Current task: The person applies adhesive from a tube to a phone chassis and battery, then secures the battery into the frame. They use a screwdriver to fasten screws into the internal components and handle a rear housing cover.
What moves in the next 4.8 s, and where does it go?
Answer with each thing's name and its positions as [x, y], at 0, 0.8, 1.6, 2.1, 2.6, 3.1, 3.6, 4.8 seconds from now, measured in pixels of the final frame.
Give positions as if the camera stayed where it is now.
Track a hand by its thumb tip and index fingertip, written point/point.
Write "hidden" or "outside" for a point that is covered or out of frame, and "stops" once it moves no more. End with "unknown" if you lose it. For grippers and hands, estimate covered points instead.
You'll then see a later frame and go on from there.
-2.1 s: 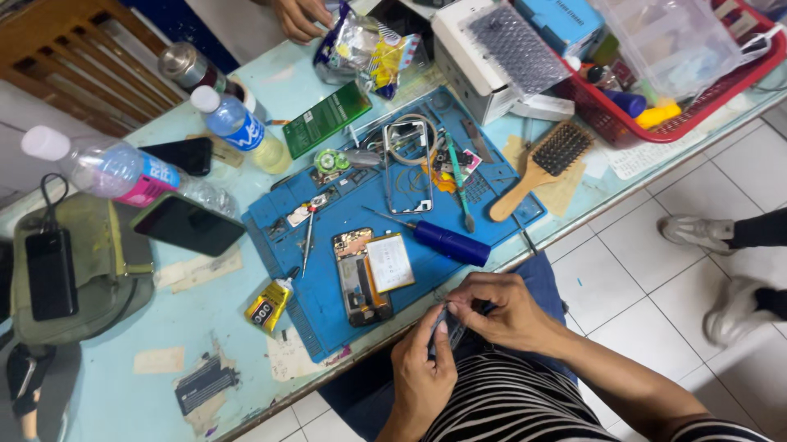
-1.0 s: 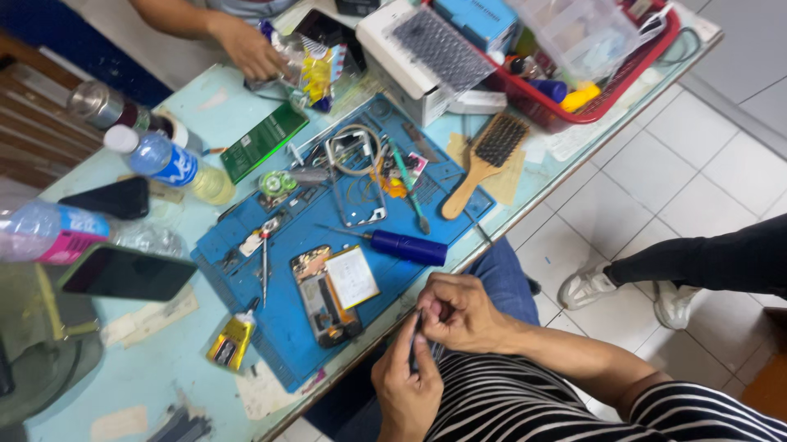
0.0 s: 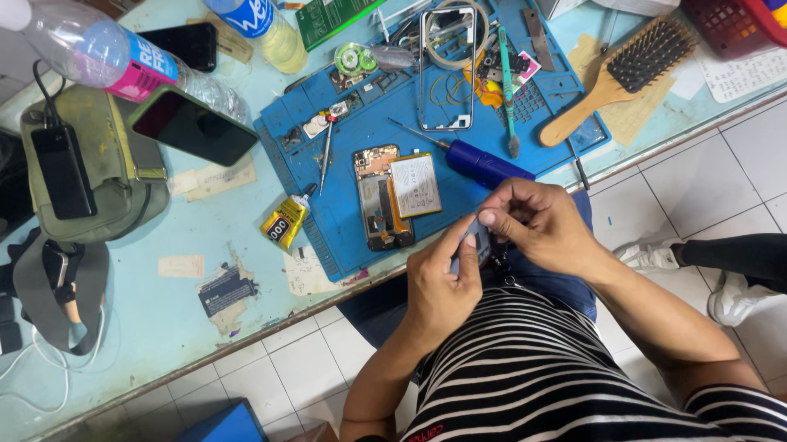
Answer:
grey phone rear cover: [475, 249] [459, 273] [442, 293] [447, 289] [448, 282] [450, 274] [431, 262] [365, 247]
left hand: [471, 235]/[472, 213] [455, 217]/[451, 188] [454, 234]/[444, 187] [453, 223]/[438, 177] [446, 211]/[430, 161] [453, 209]/[434, 161] [425, 197]/[413, 159] [299, 250]/[358, 187]
right hand: [486, 215]/[483, 213] [489, 223]/[488, 202] [474, 246]/[475, 233] [475, 237]/[480, 231] [477, 236]/[469, 224] [481, 215]/[484, 208] [493, 231]/[495, 228] [465, 250]/[466, 241]

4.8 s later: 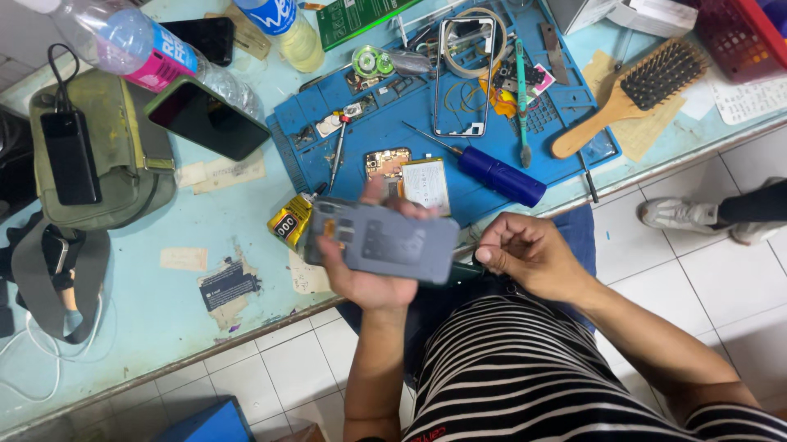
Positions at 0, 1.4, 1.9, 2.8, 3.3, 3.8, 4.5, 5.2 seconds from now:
grey phone rear cover: [382, 242] [361, 200] [360, 200] [364, 197] [366, 195] [377, 180] [401, 175] [408, 177]
blue electric screwdriver tool: [497, 174] [491, 271] [490, 273] [491, 275] [491, 273] [495, 274] stops
left hand: [317, 240]/[380, 181] [320, 236]/[319, 176] [321, 231]/[324, 175] [325, 221]/[332, 167] [326, 215]/[338, 162] [311, 185]/[368, 141] [341, 173]/[405, 131] [356, 189]/[416, 139]
right hand: [479, 252]/[480, 244] [482, 276]/[474, 250] [483, 275]/[473, 249] [486, 276]/[475, 249] stops

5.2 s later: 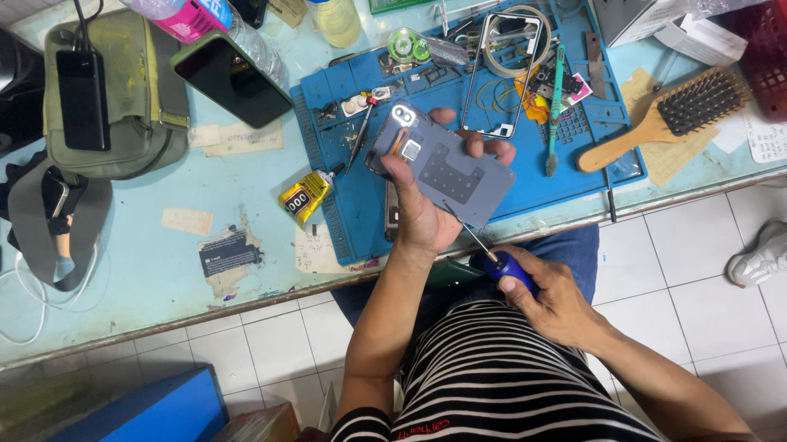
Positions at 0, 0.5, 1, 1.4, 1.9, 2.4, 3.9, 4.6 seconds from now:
left hand: [386, 171]/[452, 126] [384, 176]/[459, 128] [389, 190]/[460, 130] [382, 188]/[455, 127] [346, 184]/[434, 123] [330, 165]/[429, 108] [356, 194]/[423, 137] [365, 198]/[423, 136]
right hand: [501, 279]/[494, 250] [500, 278]/[494, 251] [500, 277]/[491, 250] [501, 279]/[492, 252] [517, 285]/[499, 257] [505, 288]/[493, 262] [499, 291]/[486, 266] [497, 288]/[484, 263]

